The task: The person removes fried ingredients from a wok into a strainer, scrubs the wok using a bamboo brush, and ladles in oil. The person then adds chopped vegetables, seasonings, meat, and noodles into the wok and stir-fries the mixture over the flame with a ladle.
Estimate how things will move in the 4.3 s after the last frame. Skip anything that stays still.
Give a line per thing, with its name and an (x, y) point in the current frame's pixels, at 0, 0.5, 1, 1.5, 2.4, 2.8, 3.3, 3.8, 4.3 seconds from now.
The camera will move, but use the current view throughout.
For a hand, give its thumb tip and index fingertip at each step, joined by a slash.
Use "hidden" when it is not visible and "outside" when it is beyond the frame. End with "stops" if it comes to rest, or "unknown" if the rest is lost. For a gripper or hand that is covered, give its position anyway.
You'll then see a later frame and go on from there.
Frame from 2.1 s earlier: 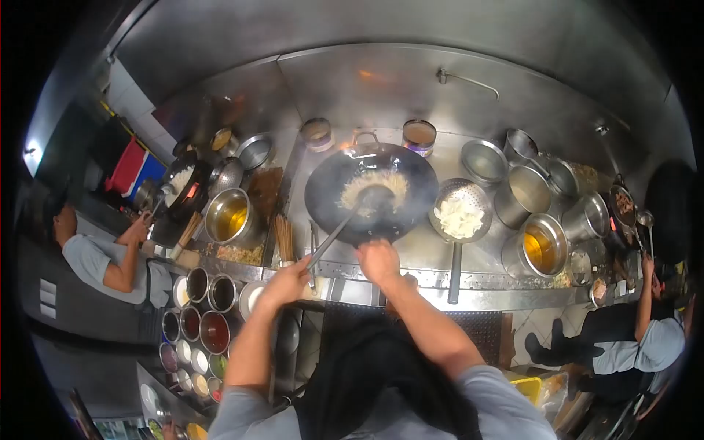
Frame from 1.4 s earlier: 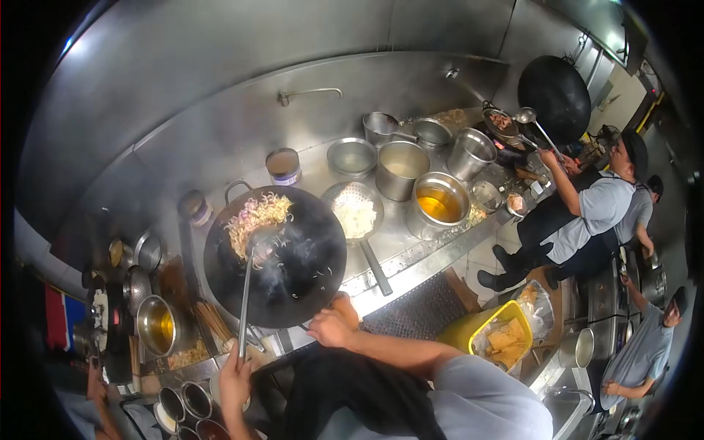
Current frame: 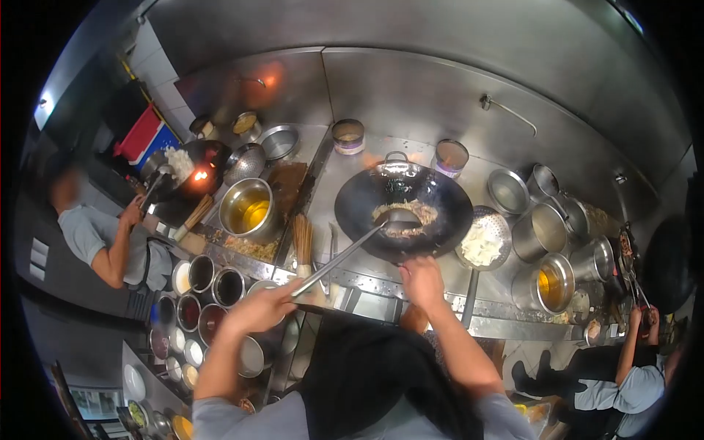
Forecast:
black wok: (403, 212) (405, 221) (403, 221) (401, 196) (396, 196) (397, 196) (396, 195) (396, 198) (402, 195)
long steel ladle: (350, 250) (364, 236) (359, 236) (368, 238) (200, 338) (198, 350) (196, 350) (200, 331) (348, 222)
left hand: (293, 303)/(300, 276) (316, 295)/(320, 270) (308, 296)/(312, 269) (338, 289)/(336, 268) (255, 379)/(235, 368) (232, 369)/(221, 359) (220, 364)/(215, 361) (221, 394)/(226, 398) (322, 270)/(326, 261)
right hand: (403, 265)/(406, 265) (394, 299)/(400, 299) (395, 300)/(399, 299) (392, 254)/(393, 255) stops

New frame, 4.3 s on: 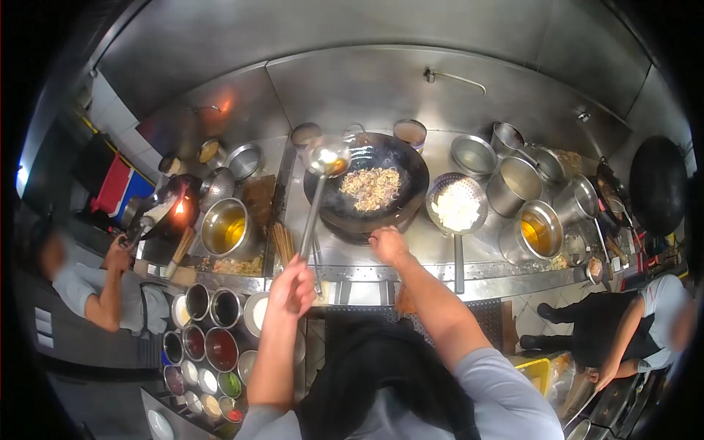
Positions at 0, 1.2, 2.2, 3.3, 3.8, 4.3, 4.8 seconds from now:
long steel ladle: (313, 211) (339, 237) (350, 217) (359, 185) (360, 186) (354, 186) (335, 217)
small steel meat bowl: hidden hidden outside outside outside outside (466, 423)
left hand: (300, 261)/(302, 253) (304, 295)/(304, 269) (347, 257)/(338, 239) (363, 215)/(361, 222) (364, 220)/(362, 229) (357, 220)/(358, 225) (290, 259)/(296, 237)
right hand: (372, 236)/(373, 237) (366, 243)/(369, 247) (438, 338)/(437, 336) outside outside outside outside/(461, 438)

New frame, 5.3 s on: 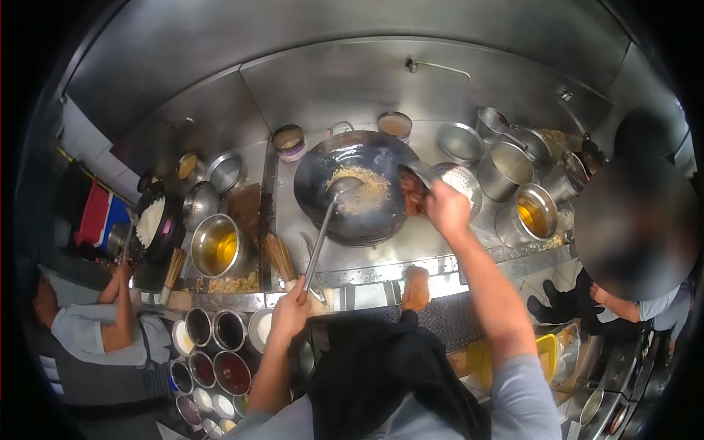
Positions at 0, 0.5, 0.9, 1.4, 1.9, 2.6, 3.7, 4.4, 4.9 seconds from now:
black wok: (355, 185) (355, 185) (355, 185) (355, 185) (355, 185) (359, 180) (372, 212) (359, 185) (366, 194)
long steel ladle: (322, 233) (301, 219) (356, 194) (387, 200) (348, 184) (347, 217) (344, 233) (346, 230) (312, 259)
small steel meat bowl: (416, 187) (460, 158) outside outside outside hidden hidden hidden hidden
left hand: (311, 302)/(302, 279) (304, 296)/(292, 271) (337, 255)/(329, 229) (367, 254)/(360, 227) (335, 236)/(327, 213) (326, 270)/(323, 246) (322, 302)/(319, 277) (319, 277)/(321, 253) (265, 320)/(266, 293)
right hand: (433, 193)/(438, 192) (486, 175)/(490, 183) outside outside outside (370, 231)/(372, 222) (387, 291)/(389, 290) (373, 238)/(374, 239) (373, 250)/(376, 252)

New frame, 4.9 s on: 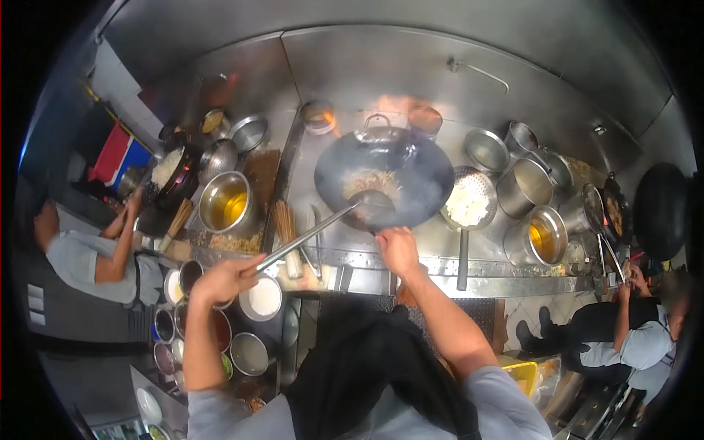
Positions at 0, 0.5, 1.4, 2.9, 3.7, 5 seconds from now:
black wok: (384, 179) (382, 181) (381, 182) (379, 169) (370, 169) (370, 169)
long steel ladle: (317, 230) (335, 229) (337, 226) (354, 216) (318, 227) (216, 333)
left hand: (257, 281)/(263, 255) (296, 278)/(298, 253) (285, 288)/(288, 258) (348, 280)/(339, 260) (254, 343)/(252, 334) (173, 398)/(174, 397)
right hand: (379, 234)/(381, 237) (378, 237)/(379, 240) (384, 236)/(386, 238) (381, 224)/(385, 225) (340, 268)/(337, 256) (246, 368)/(248, 357)

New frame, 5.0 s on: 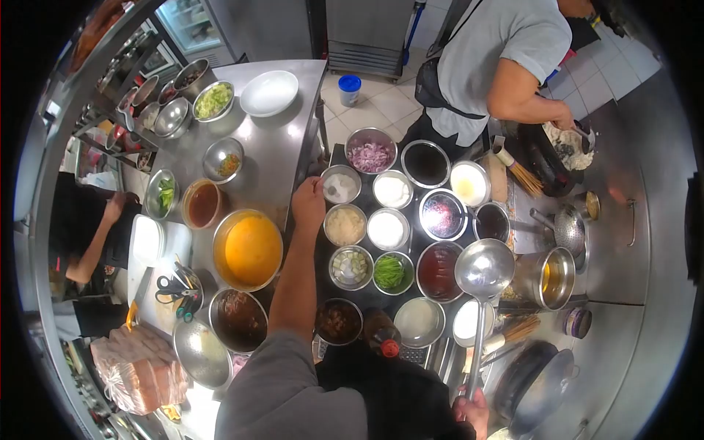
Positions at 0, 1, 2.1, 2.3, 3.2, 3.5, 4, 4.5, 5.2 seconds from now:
long steel ladle: (480, 335) (460, 332) (436, 313) (428, 308) (438, 327) (435, 323) (424, 328) (428, 333) (417, 329)
small metal seasoning spoon: (329, 186) (333, 187) (344, 196) (360, 227) (387, 197) (377, 204) (341, 237) (343, 240) (350, 253)
left hand: (320, 179)/(319, 177) (319, 184)/(319, 184) (313, 197)/(318, 198) (335, 217)/(338, 216) (370, 191)/(372, 190) (354, 200)/(357, 199) (333, 239)/(331, 235) (320, 237)/(324, 235) (338, 256)/(337, 252)
right hand: (459, 398)/(462, 386) (449, 397)/(451, 385) (441, 367)/(436, 357) (436, 362)/(431, 352) (440, 386)/(435, 376) (440, 378)/(435, 368) (434, 376)/(428, 367) (435, 382)/(429, 372) (429, 371)/(422, 362)

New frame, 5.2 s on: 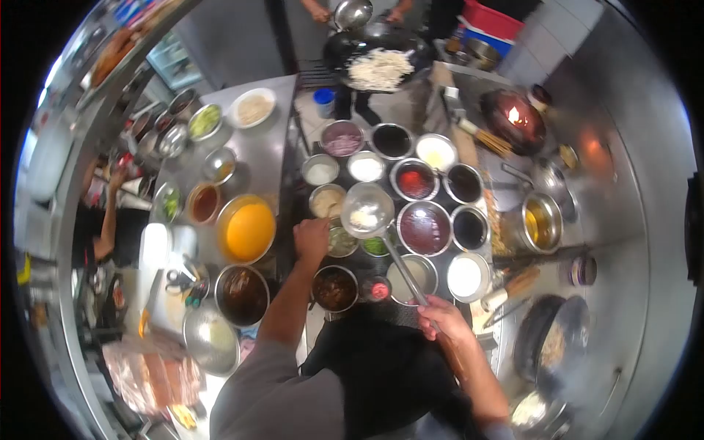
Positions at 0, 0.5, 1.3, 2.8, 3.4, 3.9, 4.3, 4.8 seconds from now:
long steel ladle: (400, 266) (571, 370) (553, 391) (551, 388) (506, 420) (525, 334) (493, 290) (490, 284)
sauce bottle with red cap: (374, 288) (370, 294) (542, 341) (574, 322) (530, 325) (376, 300) (372, 285) (372, 285)
left hand: (323, 223)/(322, 220) (372, 310)/(367, 277) (534, 350)/(551, 317) (570, 320)/(576, 311) (530, 339)/(531, 303) (396, 306)/(374, 284) (358, 290)/(360, 261) (423, 212)/(426, 194)
right hand: (421, 306)/(414, 301) (539, 385)/(547, 379) (536, 405)/(537, 400) (538, 399)/(545, 395) (532, 402)/(541, 400) (514, 369)/(512, 355) (488, 317)/(489, 308) (485, 313)/(485, 304)

